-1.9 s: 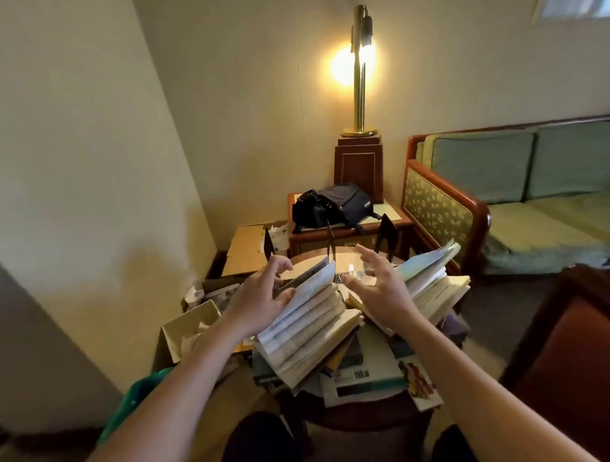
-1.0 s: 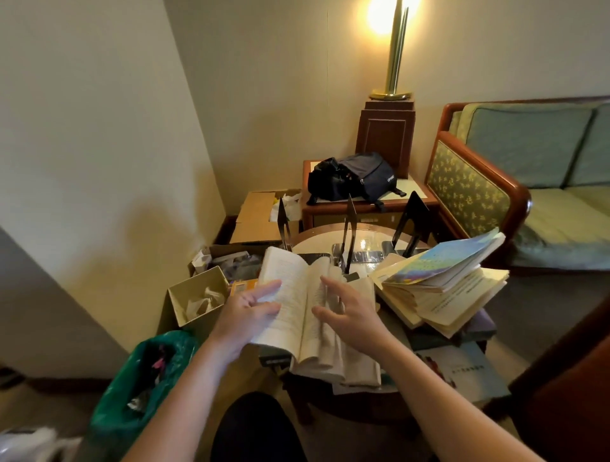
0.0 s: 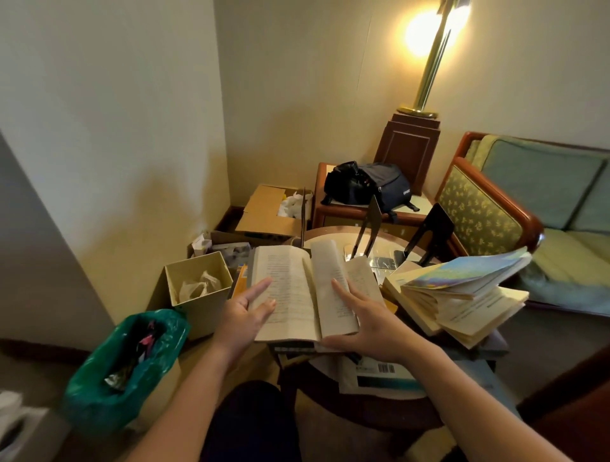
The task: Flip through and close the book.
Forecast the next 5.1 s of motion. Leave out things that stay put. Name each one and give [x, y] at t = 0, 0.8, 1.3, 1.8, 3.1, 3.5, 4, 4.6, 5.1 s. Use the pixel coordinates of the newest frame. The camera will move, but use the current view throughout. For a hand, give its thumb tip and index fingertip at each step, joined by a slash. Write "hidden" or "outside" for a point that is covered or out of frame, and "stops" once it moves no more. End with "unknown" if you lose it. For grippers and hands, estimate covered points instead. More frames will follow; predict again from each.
left hand: [275, 298]/[271, 276] [265, 287]/[273, 273] [298, 311]/[265, 274] [294, 306]/[261, 281] [293, 309]/[296, 284] [295, 273]/[296, 256] [299, 328]/[299, 294] [295, 275]/[294, 256] [302, 314]/[274, 289]
right hand: [324, 344]/[333, 276] [282, 331]/[298, 268] [297, 290]/[297, 262] [299, 292]/[300, 263] [304, 287]/[301, 265] [302, 286]/[300, 265] [304, 286]/[305, 259] stops

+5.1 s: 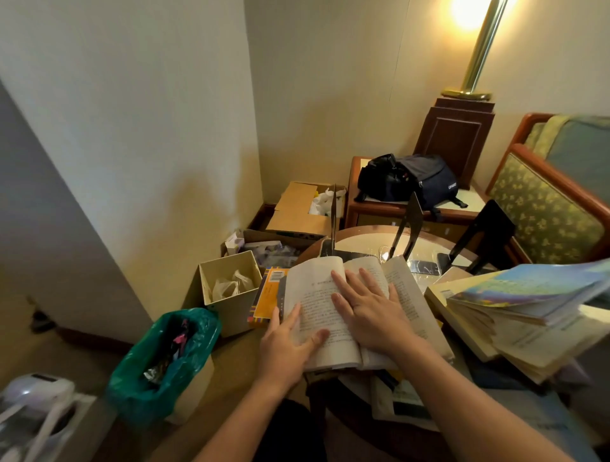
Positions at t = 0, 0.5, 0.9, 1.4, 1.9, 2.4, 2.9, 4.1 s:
gray-covered paperback book: [352, 312] [353, 307] [350, 308] [338, 302] [331, 304] [353, 315] [357, 314] [358, 315]
left hand: [330, 328]/[300, 298] [319, 331]/[305, 289] [321, 328]/[306, 287] [297, 291]/[295, 280] [316, 313]/[294, 274] [313, 321]/[299, 284] [327, 311]/[313, 278] [328, 283]/[323, 260]
right hand: [332, 296]/[334, 265] [348, 331]/[366, 280] [376, 299]/[381, 271] [289, 346]/[305, 292] [341, 276]/[335, 258] [337, 304]/[343, 276] [334, 308]/[343, 272] [335, 306]/[340, 276]

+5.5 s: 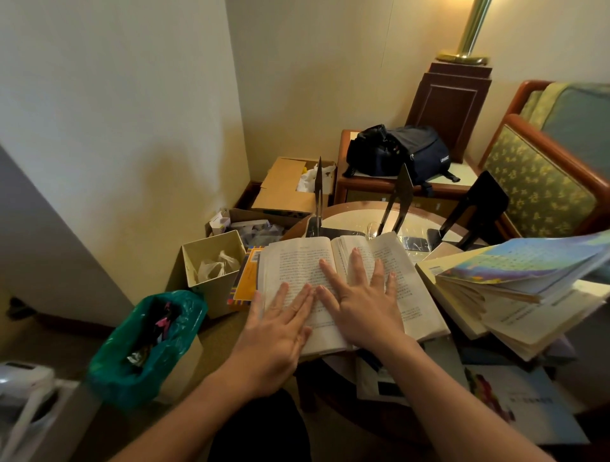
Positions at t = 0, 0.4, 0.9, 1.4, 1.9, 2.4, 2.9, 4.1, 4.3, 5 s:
left hand: [311, 324]/[314, 286] [308, 267]/[307, 243] [306, 299]/[273, 268] [295, 299]/[290, 272] [292, 292]/[288, 265] [284, 276]/[271, 243] [303, 289]/[261, 253] [312, 299]/[310, 270] [311, 327]/[313, 288] [311, 302]/[308, 269]
right hand: [319, 288]/[325, 253] [319, 287]/[325, 254] [319, 289]/[325, 253] [322, 289]/[331, 252] [369, 284]/[374, 243] [290, 286]/[299, 250] [308, 287]/[311, 260] [313, 296]/[326, 254] [313, 297]/[326, 256] [319, 289]/[327, 255]

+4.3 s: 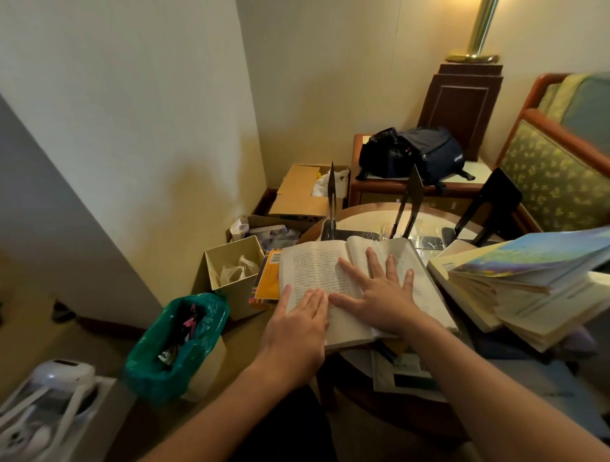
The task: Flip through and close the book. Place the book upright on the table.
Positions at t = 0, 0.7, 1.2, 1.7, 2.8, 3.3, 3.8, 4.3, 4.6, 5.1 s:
gray-covered paperback book: [359, 291] [360, 290] [359, 292] [359, 292] [355, 297] [354, 298] [347, 297] [385, 289] [388, 306] [392, 317]
left hand: [327, 321]/[328, 285] [327, 297]/[323, 267] [322, 278]/[317, 255] [326, 323]/[320, 286] [321, 303]/[294, 270] [307, 300]/[302, 270] [301, 271]/[297, 234] [375, 254]/[372, 241] [390, 314]/[396, 289] [380, 289]/[383, 252]
right hand: [329, 293]/[340, 255] [334, 286]/[341, 253] [335, 285]/[341, 253] [337, 283]/[341, 254] [336, 295]/[339, 264] [383, 308]/[402, 282] [408, 306]/[410, 262] [410, 262]/[425, 226] [414, 314]/[411, 274] [433, 310]/[422, 272]

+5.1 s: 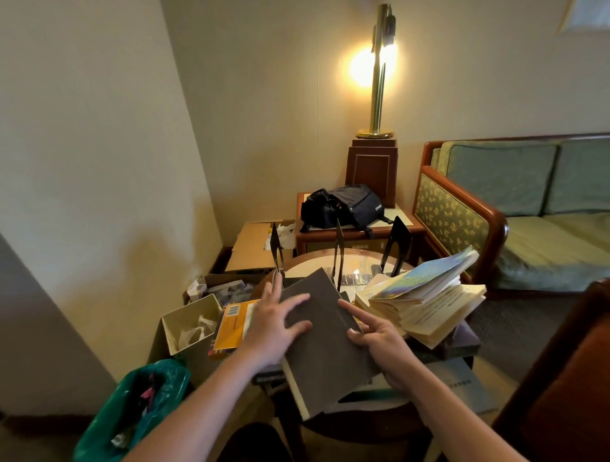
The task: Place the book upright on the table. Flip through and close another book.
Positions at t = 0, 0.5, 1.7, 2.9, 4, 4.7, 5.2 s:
gray-covered paperback book: [322, 341] [302, 331] [288, 251] [296, 250] [296, 244] stops
book with blue-green rainbow cover: [424, 295] [424, 295] [424, 295] [424, 295] [424, 295] [436, 296] [405, 277]
left hand: [312, 320]/[312, 291] [276, 293]/[293, 284] [278, 233]/[283, 228] [292, 256]/[292, 235] [393, 305]/[381, 273] [428, 285]/[445, 269] [377, 258]/[387, 236]
right hand: [349, 329]/[338, 302] [336, 309]/[322, 289] [308, 306]/[311, 285] [309, 307]/[310, 287] [443, 299]/[429, 275] [437, 319]/[446, 304] [449, 300]/[452, 278]

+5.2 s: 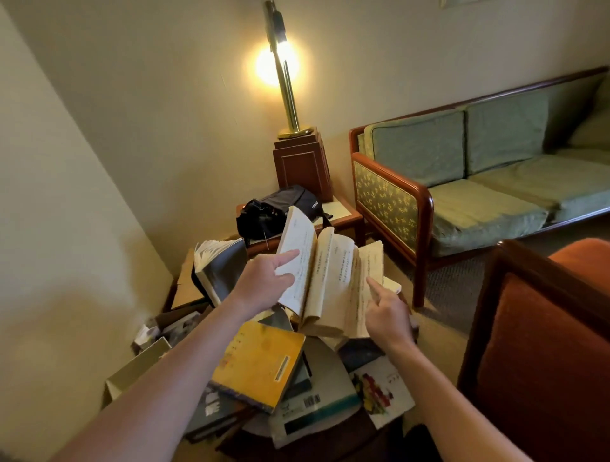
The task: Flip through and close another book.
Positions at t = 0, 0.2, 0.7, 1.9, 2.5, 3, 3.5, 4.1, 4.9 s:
book with blue-green rainbow cover: [329, 281] [290, 291] [241, 328] [223, 346] [221, 346] [237, 350] stops
left hand: [287, 275]/[296, 247] [248, 291]/[252, 261] [200, 350]/[199, 321] [186, 371]/[176, 345] [191, 379]/[165, 355] [200, 382]/[166, 365] [203, 343]/[199, 324] [203, 358]/[203, 336] [205, 354]/[201, 332]
right hand: [372, 296]/[372, 271] [335, 302]/[333, 274] [269, 338]/[269, 311] [226, 353]/[239, 319] [202, 381]/[201, 351] [213, 370]/[215, 335] [213, 367]/[215, 333] stops

